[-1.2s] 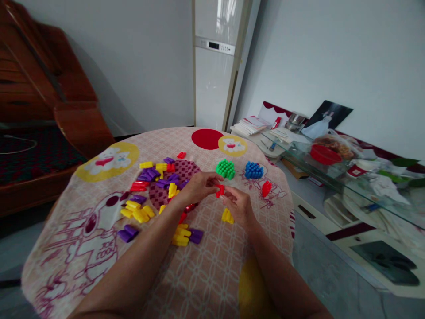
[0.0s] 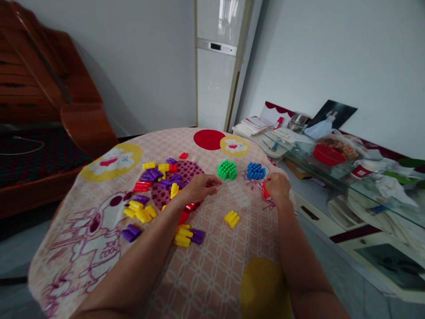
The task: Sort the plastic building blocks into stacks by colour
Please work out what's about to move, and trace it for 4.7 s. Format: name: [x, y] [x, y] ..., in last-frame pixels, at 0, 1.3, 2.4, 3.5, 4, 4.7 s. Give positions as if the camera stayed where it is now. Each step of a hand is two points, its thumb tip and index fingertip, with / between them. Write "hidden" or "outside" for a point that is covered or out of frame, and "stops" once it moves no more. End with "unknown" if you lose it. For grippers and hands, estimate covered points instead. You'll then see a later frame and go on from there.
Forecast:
red building block: [268, 190] [268, 190] [268, 190] [273, 190] [280, 190] [276, 192]
red building block: [142, 186] [148, 188] [249, 180] [256, 185] stops
left hand: [219, 190]/[222, 186] [155, 185]/[150, 182] [222, 185]/[225, 181] [212, 179]/[213, 176] stops
right hand: [267, 180]/[266, 180] [230, 193]/[230, 198] [244, 184]/[244, 174] [270, 195]/[273, 184] [274, 192]/[280, 184] [275, 193]/[278, 187]

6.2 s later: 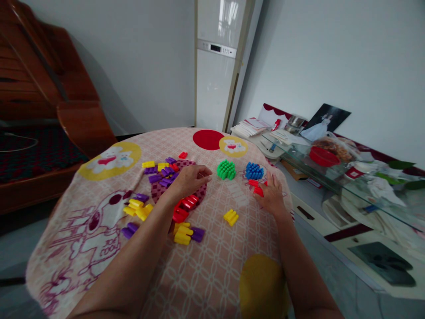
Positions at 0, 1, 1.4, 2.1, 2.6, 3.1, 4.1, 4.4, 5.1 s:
red building block: [253, 183] [253, 183] [253, 183] [252, 182] [248, 186] [265, 186] stops
left hand: [210, 178]/[212, 176] [210, 179]/[212, 177] [210, 179]/[212, 177] [211, 180]/[213, 178] [211, 179]/[212, 177] [211, 179]/[213, 178] [208, 177]/[209, 176] [192, 169]/[193, 166] [169, 176]/[171, 173]
right hand: [255, 192]/[257, 187] [253, 191]/[255, 185] [260, 190]/[260, 183] [253, 183]/[252, 185] [247, 187]/[245, 188] [261, 177]/[260, 176] [261, 184]/[260, 187] [272, 175]/[268, 178] [190, 204]/[187, 198]

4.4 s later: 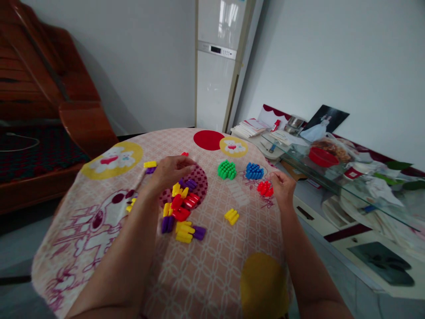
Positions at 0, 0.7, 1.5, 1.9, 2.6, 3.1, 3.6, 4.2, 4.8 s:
red building block: [191, 201] [192, 199] [255, 187] [263, 190] [263, 191] [265, 192] [265, 192] [265, 192] hidden
red building block: [181, 214] [181, 214] [181, 214] [181, 214] [181, 214] [184, 212] [215, 204] [268, 207] [274, 197]
left hand: [195, 168]/[195, 165] [172, 176]/[174, 173] [179, 173]/[180, 170] [179, 173]/[181, 170] [177, 173]/[179, 171] [177, 173]/[179, 170] [177, 173]/[178, 170] [181, 174]/[181, 172] [180, 174]/[180, 171]
right hand: [273, 175]/[269, 177] [192, 203]/[189, 197] [258, 189]/[257, 189] [264, 192]/[264, 194] [264, 189]/[266, 192] [181, 217]/[184, 213] [214, 207]/[211, 206] [276, 204]/[273, 202] [272, 199]/[272, 198]

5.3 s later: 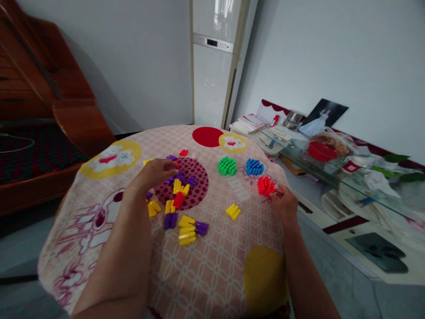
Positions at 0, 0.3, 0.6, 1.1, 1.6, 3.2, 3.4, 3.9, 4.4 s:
red building block: [179, 200] [179, 200] [179, 200] [176, 198] [237, 195] [256, 183] hidden hidden hidden
left hand: [177, 171]/[178, 168] [176, 172]/[178, 169] [175, 171]/[177, 169] [177, 171]/[178, 168] [178, 171]/[179, 169] [162, 169]/[162, 167] [146, 167]/[148, 164] [111, 173]/[119, 167] [138, 171]/[143, 164]
right hand: [272, 192]/[275, 185] [263, 189]/[261, 186] [224, 196]/[220, 194] [174, 209]/[171, 212] [240, 194]/[237, 195] [257, 184]/[253, 184] [247, 180]/[240, 176] [196, 168]/[191, 160] [175, 162]/[174, 162]

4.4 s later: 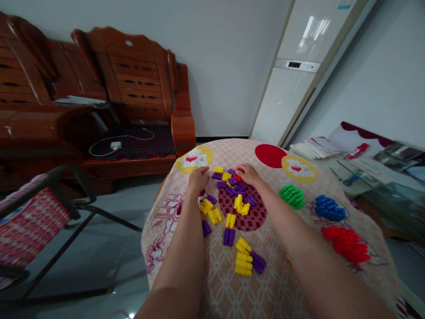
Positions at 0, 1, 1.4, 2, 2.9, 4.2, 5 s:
small red building block: [240, 169] [331, 228] [335, 233] hidden hidden hidden hidden
small red building block: [237, 177] [279, 213] [279, 213] [279, 213] [341, 235] hidden hidden
left hand: [209, 174]/[213, 169] [228, 174]/[227, 170] [228, 175]/[226, 171] [228, 173]/[227, 170] [230, 171]/[229, 167] [227, 172]/[227, 168] [223, 182]/[224, 178]
right hand: [237, 173]/[235, 173] [335, 221]/[328, 216] [344, 236]/[335, 235] [312, 224]/[305, 221] [349, 240]/[342, 228] [283, 229]/[279, 223] [278, 224]/[275, 224]

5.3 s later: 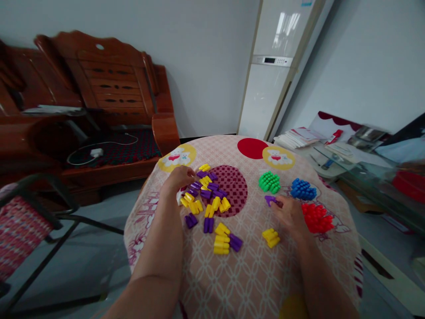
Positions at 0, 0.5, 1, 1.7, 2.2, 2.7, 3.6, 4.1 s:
purple building block: hidden [213, 176] [220, 182] [258, 188] [270, 196] [283, 190] [276, 199] [276, 200]
left hand: [192, 180]/[196, 178] [201, 179]/[203, 175] [216, 182]/[218, 181] [257, 189]/[258, 185] [272, 194]/[269, 191] [267, 204]/[273, 194] [268, 212]/[275, 199] [271, 214]/[282, 201]
right hand: [272, 202]/[273, 206] [273, 201]/[276, 206] [274, 202]/[277, 209] [278, 193]/[275, 192] [274, 198]/[270, 195] [284, 191]/[286, 194] [280, 192]/[278, 203] [281, 200]/[272, 198]

